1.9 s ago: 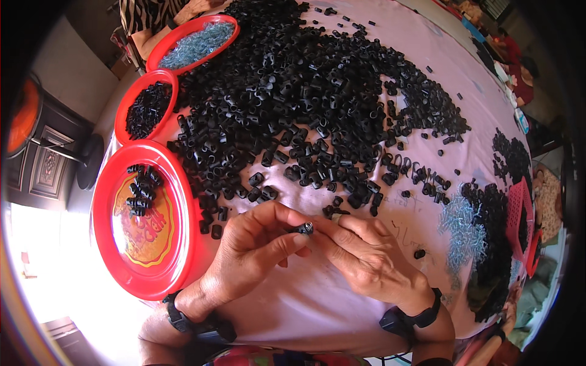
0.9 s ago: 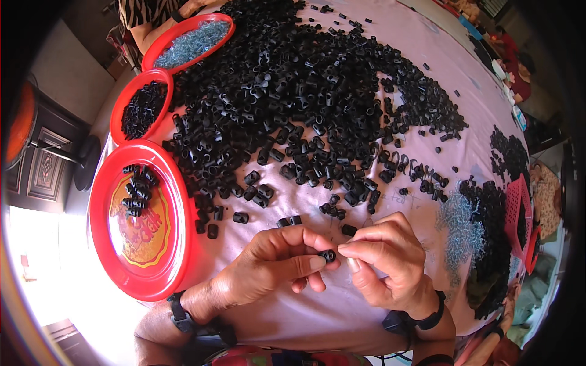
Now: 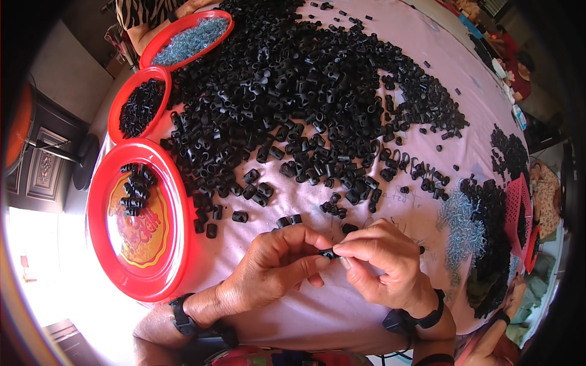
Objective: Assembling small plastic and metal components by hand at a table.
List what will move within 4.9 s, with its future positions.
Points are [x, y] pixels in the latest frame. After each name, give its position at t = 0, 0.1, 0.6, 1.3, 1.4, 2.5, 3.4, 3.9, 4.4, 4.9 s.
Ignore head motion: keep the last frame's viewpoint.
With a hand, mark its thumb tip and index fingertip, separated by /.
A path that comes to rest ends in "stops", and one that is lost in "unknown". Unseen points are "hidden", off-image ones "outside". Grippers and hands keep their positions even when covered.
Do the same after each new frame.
black plastic cord-lock housing: [328, 254] [328, 255] [329, 256] [329, 261] [330, 262] [333, 254] [340, 255] [341, 256] stops
left hand: [322, 261]/[329, 247] [323, 262]/[330, 247] [321, 264]/[330, 249] [323, 270]/[330, 255] [323, 270]/[329, 255] [333, 260]/[335, 252] [335, 261]/[342, 254] [338, 264]/[351, 262] [335, 262]/[345, 268] [331, 256]/[348, 253]
right hand: [349, 260]/[338, 247] [350, 259]/[339, 247] [346, 257]/[343, 246] [345, 264]/[345, 261] [345, 265]/[344, 261] [347, 264]/[342, 238] [328, 268]/[337, 231] [332, 269]/[338, 234] [338, 266]/[342, 236] [339, 259]/[346, 232]

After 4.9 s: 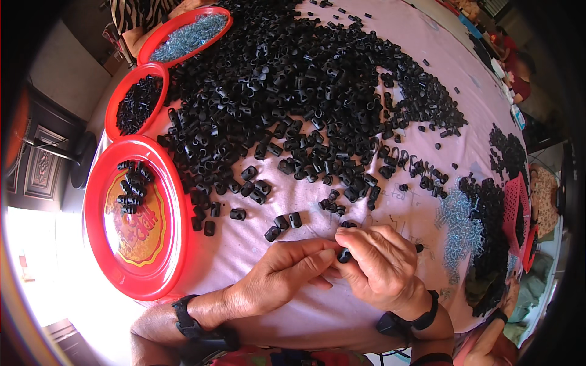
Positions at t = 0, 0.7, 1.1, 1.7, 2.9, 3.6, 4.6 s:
black plastic cord-lock housing: [344, 256] [343, 259] [295, 230] hidden hidden hidden hidden
black plastic cord-lock housing: [348, 224] [348, 224] [348, 224] [348, 224] [348, 224] [348, 224] [324, 238]
left hand: [330, 254]/[347, 251] [334, 259]/[352, 256] [290, 241]/[308, 246] [116, 243]/[106, 229] [222, 237]/[215, 219] [252, 264]/[252, 239] [319, 252]/[320, 227]
right hand: [337, 257]/[345, 230] [337, 262]/[341, 233] [344, 250]/[350, 230] [379, 211]/[380, 207] [417, 203]/[415, 200] [397, 208]/[394, 199] [370, 241]/[364, 226]

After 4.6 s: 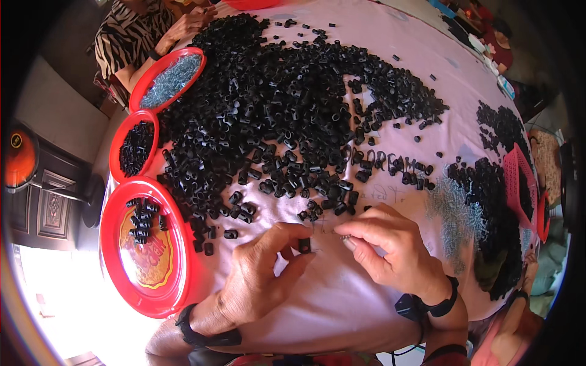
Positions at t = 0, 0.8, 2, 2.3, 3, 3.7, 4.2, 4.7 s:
black plastic cord-lock housing: [304, 245] [316, 250] [321, 255] [288, 225] [293, 230] [322, 251] stops
small metal spring: [345, 237] [330, 253] [326, 255] hidden hidden hidden hidden hidden
small black plastic plunger: hidden hidden hidden hidden [329, 233] [331, 247] stops
left hand: [307, 259]/[303, 236] [314, 254]/[322, 236] [315, 255]/[329, 250] [284, 231]/[291, 221] [288, 231]/[295, 227] [317, 255]/[327, 245] [318, 255]/[328, 244] [320, 260]/[325, 248]
right hand: [354, 243]/[343, 230] [342, 256]/[330, 244] [338, 260]/[329, 246] [338, 243]/[322, 226] [341, 239]/[334, 229] [338, 249]/[326, 236] [339, 253]/[332, 238] [339, 254]/[334, 241]

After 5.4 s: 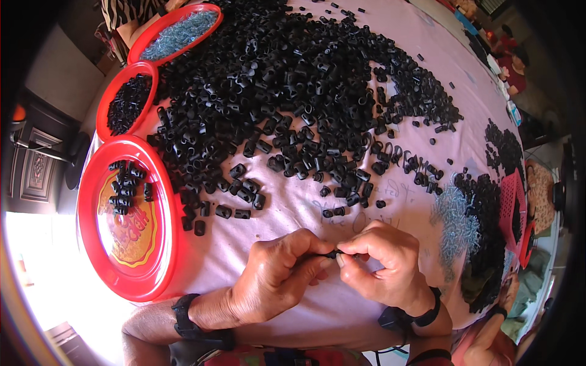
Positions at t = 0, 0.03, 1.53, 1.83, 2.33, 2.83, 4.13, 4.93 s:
black plastic cord-lock housing: [331, 254] [330, 255] hidden [337, 255] [345, 250] [337, 253] hidden hidden
left hand: [324, 263]/[326, 250] [324, 264]/[326, 251] [335, 256]/[347, 251] [332, 260]/[344, 261] [321, 243]/[341, 242] [328, 252]/[344, 253] [297, 269]/[302, 246] [369, 295]/[395, 283]
right hand: [342, 258]/[345, 248] [342, 258]/[345, 248] [327, 267]/[331, 232] [331, 262]/[334, 233] [336, 250]/[344, 224] [331, 258]/[336, 227] [409, 243]/[416, 238] [433, 213]/[435, 211]

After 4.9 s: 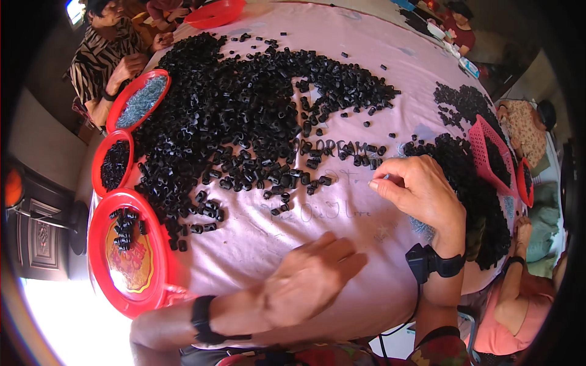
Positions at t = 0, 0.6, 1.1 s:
left hand: [341, 277]/[362, 259] [345, 235]/[355, 225] [272, 254]/[267, 245]
right hand: [378, 185]/[384, 183] [374, 189]/[377, 190] [337, 219]/[346, 210]

